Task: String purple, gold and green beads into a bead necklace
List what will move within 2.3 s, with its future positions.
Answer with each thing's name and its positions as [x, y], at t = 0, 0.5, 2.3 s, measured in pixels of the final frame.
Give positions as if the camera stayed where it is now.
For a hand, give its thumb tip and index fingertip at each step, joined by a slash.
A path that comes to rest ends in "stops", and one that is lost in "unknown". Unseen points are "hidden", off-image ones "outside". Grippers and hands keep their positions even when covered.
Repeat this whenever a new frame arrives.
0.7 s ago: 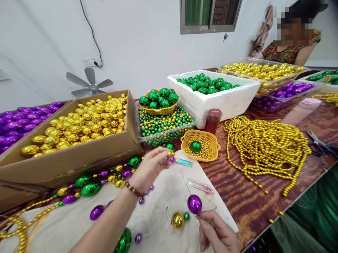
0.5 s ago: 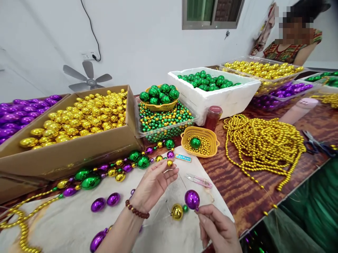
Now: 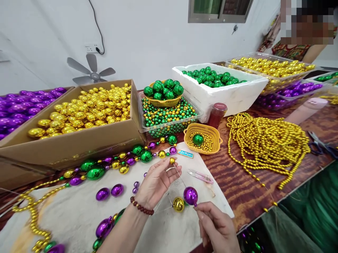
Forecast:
small gold bead: [172, 161] [190, 175] hidden
large round purple bead: [191, 196] [189, 187] hidden
beading needle with thread: [181, 179] hidden [319, 190]
large round gold bead: [179, 204] hidden [156, 208]
partly strung bead necklace: [105, 228] [105, 228] outside
left hand: [171, 160]/[175, 158] [194, 168]/[200, 173] [188, 208]/[188, 210]
right hand: [200, 210]/[194, 213] [204, 191]/[208, 173] [337, 176]/outside

